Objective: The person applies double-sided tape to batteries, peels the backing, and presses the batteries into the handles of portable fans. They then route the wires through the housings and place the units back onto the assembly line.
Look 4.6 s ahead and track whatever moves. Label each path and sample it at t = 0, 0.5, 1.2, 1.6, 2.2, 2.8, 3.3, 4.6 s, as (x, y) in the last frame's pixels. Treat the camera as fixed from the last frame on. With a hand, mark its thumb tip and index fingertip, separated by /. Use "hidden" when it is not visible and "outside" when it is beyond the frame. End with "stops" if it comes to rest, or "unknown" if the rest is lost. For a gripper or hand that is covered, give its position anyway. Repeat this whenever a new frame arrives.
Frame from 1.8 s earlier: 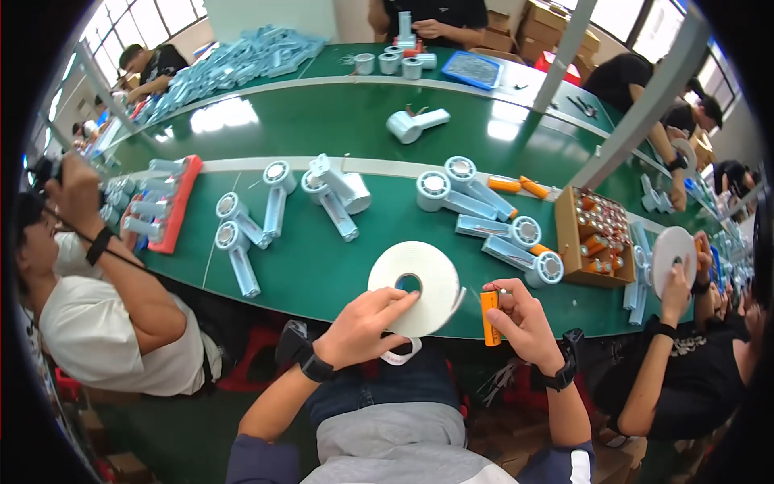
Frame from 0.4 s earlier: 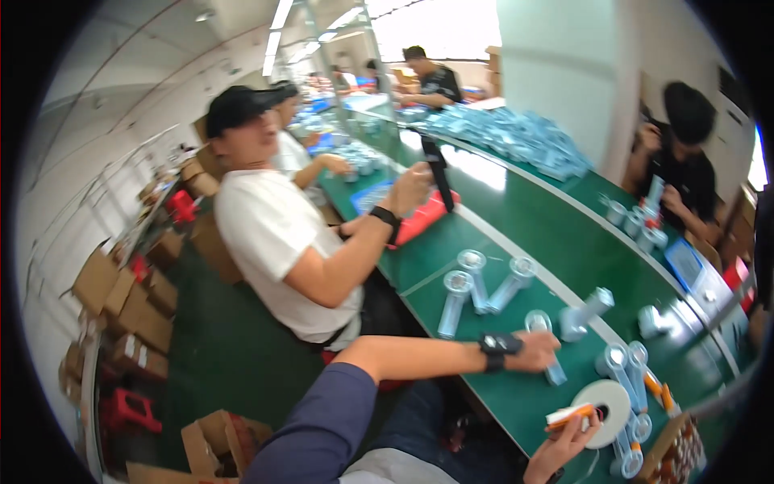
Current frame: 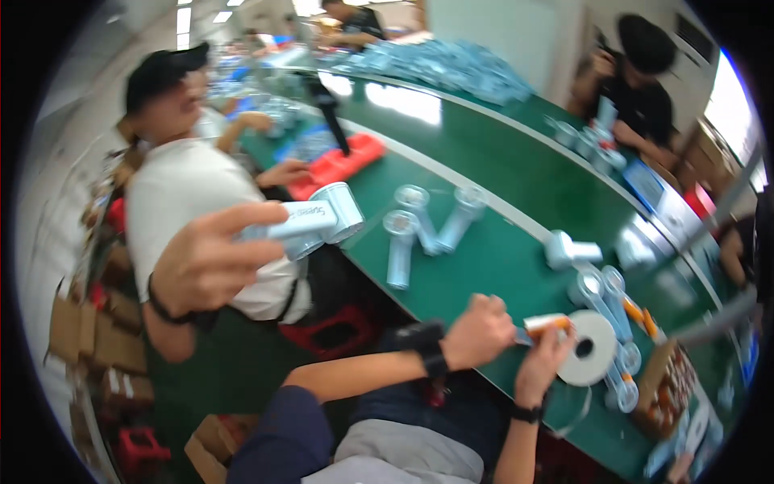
orange battery: (548, 325) (545, 343) (515, 345) (526, 345) (542, 346) (524, 341) (514, 333) (550, 334)
light blue fan housing: (518, 334) (501, 334) (496, 333) (498, 332) (503, 333) (500, 331) stops
left hand: (508, 338)/(501, 333) (498, 334)/(497, 330) (501, 332)/(499, 330) (503, 333)/(499, 331) (501, 332)/(499, 330) (506, 329)/(499, 330) (505, 327)/(499, 326) (489, 333)/(500, 327)
right hand: (555, 324)/(563, 315) (550, 348)/(562, 331) (526, 356)/(511, 342) (527, 359)/(523, 343) (549, 352)/(553, 342) (524, 355)/(509, 342) (520, 349)/(509, 340) (556, 350)/(558, 325)

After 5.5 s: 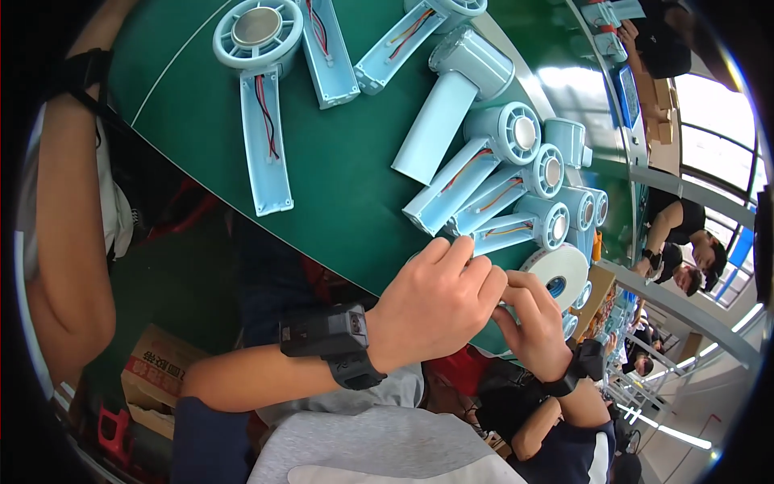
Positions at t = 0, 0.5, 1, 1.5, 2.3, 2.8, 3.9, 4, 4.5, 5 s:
white double-sided tape roll: (556, 282) (556, 282) (556, 282) (556, 282) (556, 282) (538, 280) (510, 320) (499, 305) (512, 315) (481, 310)
orange battery: (461, 282) (438, 304) (429, 300) (420, 294) (634, 81) hidden hidden hidden hidden hidden
light blue fan housing: hidden hidden (505, 285) (495, 291) (690, 153) (715, 226) stops
orange battery: hidden hidden (581, 313) (581, 313) (581, 313) (581, 313) (567, 305) (562, 304) (544, 298) (551, 288)
left hand: (474, 287)/(469, 288) (466, 303)/(462, 279) (441, 283)/(431, 274) (439, 298)/(434, 282) (595, 60)/(602, 41) (489, 310)/(548, 280) (468, 347)/(509, 308) (463, 332)/(500, 288) (470, 342)/(503, 289) (438, 327)/(475, 277)
right hand: (491, 309)/(495, 286) (466, 310)/(470, 286) (452, 298)/(460, 278) (464, 300)/(467, 286) (541, 321)/(546, 319) (481, 370)/(479, 369) (562, 307)/(566, 304) (557, 309)/(559, 304) (550, 288)/(559, 281) (540, 285)/(547, 280)

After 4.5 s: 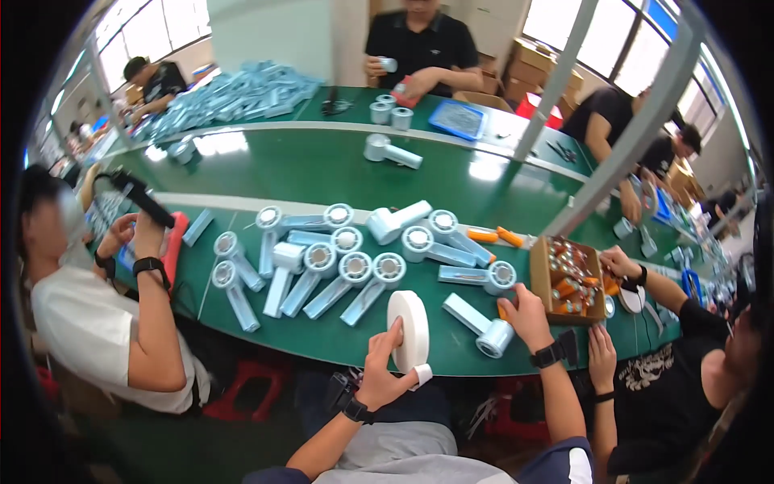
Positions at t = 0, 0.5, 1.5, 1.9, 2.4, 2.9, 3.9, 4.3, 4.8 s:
white double-sided tape roll: (408, 332) (381, 339) (382, 340) (393, 332) (410, 318) stops
orange battery: (503, 311) (507, 299) (447, 338) (567, 312) (562, 343) (536, 345) (539, 354) (529, 351) (527, 349)
light blue fan housing: (479, 325) (479, 325) (479, 325) (479, 325) (509, 312) (519, 330) (506, 349) stops
left hand: (419, 372)/(397, 321) (387, 371)/(368, 323) (410, 375)/(394, 336) (415, 378)/(410, 337) (481, 339)/(481, 318) (499, 341)/(508, 335) (491, 336)/(490, 339) (497, 341)/(494, 343) (488, 339)/(486, 339)
right hand: (504, 300)/(510, 288) (498, 305)/(505, 297) (450, 332)/(462, 316) (578, 317)/(585, 310) (568, 351)/(572, 345) (540, 351)/(548, 350) (542, 358)/(556, 350) (530, 361)/(536, 351) (526, 360)/(526, 353)

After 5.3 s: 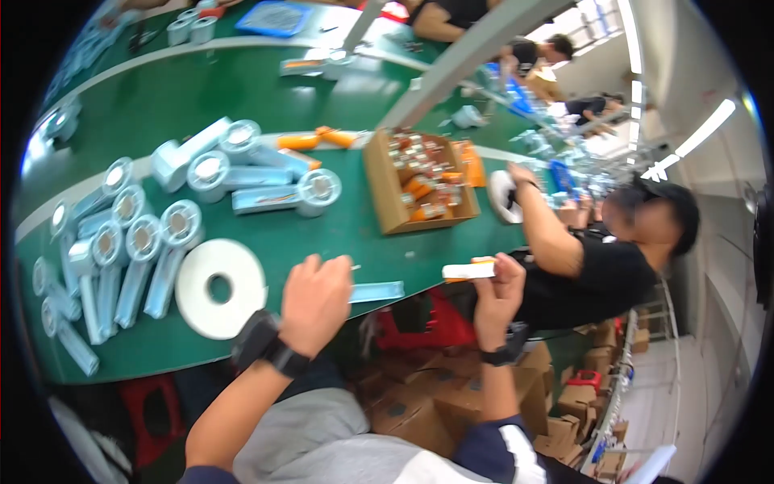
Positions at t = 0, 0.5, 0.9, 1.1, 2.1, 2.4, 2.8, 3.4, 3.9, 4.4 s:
orange battery: (469, 270) (410, 288) (404, 291) (391, 289) hidden hidden hidden hidden (449, 278) (417, 288)
light blue fan housing: (365, 292) (373, 293) (376, 294) (374, 291) (364, 274) (362, 280) (351, 284) (360, 286) (373, 295) (355, 288)
left hand: (345, 278)/(342, 279) (358, 276)/(353, 280) (362, 274)/(355, 279) (364, 273)/(356, 277) (358, 269)/(350, 271) (355, 262)/(347, 264) (350, 265)/(342, 268) (357, 275)/(354, 276) (353, 276)/(352, 276) (397, 294)/(400, 270)
right hand: (471, 276)/(489, 258) (421, 289)/(419, 273) (412, 293)/(404, 280) (394, 293)/(386, 278) (377, 300)/(379, 291) (381, 298)/(381, 292) (370, 296)/(366, 294) (380, 302)/(369, 294) (455, 289)/(458, 277) (434, 294)/(442, 273)

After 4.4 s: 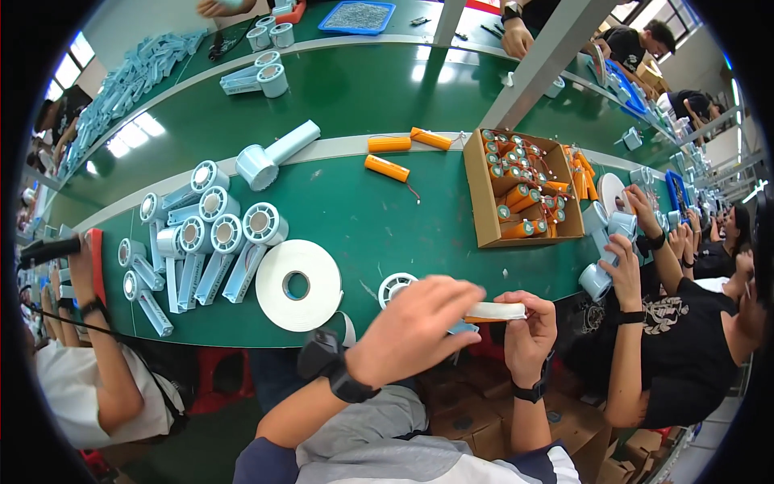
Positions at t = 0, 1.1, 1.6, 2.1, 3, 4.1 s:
orange battery: (495, 312) (488, 332) (474, 324) (465, 335) (485, 324) (464, 336)
light blue fan housing: (423, 306) (433, 311) (439, 313) (449, 322) (455, 316) (451, 323)
left hand: (468, 319)/(473, 293) (417, 318)/(429, 266) (430, 317)/(438, 274) (441, 317)/(452, 280) (449, 312)/(456, 278) (431, 325)/(444, 287)
right hand: (511, 321)/(523, 300) (497, 337)/(502, 320) (482, 327)/(478, 309) (462, 321)/(465, 311) (477, 325)/(478, 312) (489, 351)/(475, 331)

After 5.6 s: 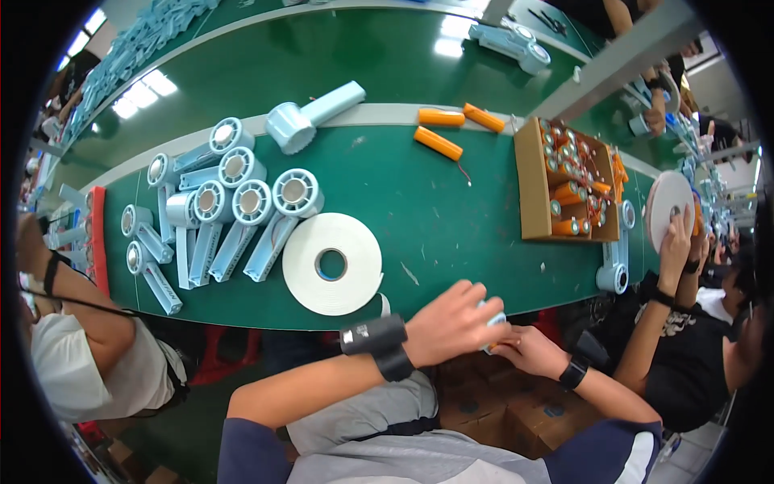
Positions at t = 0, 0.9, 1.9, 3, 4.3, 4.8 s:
white double-sided tape roll: (331, 264) (331, 264) (331, 264) (331, 264) (331, 264) (343, 309)
orange battery: hidden (484, 303) (335, 198) hidden hidden hidden
light blue fan housing: (493, 324) (467, 320) (297, 217) (454, 81) stops
orange battery: (438, 143) (438, 143) (438, 143) (449, 245) (361, 269) (434, 238)
light blue fan housing: (311, 117) (311, 117) (311, 117) (401, 178) (386, 185) (386, 185)
left hand: (475, 335)/(502, 322) (454, 342)/(439, 319) (307, 265)/(277, 211) (396, 200)/(413, 160) (394, 354)/(385, 354) (326, 332)/(339, 316)
right hand: (495, 350)/(490, 345) (516, 298)/(497, 273) (407, 204)/(402, 187) (442, 253)/(458, 244) (363, 252)/(354, 235) (439, 240)/(437, 216)

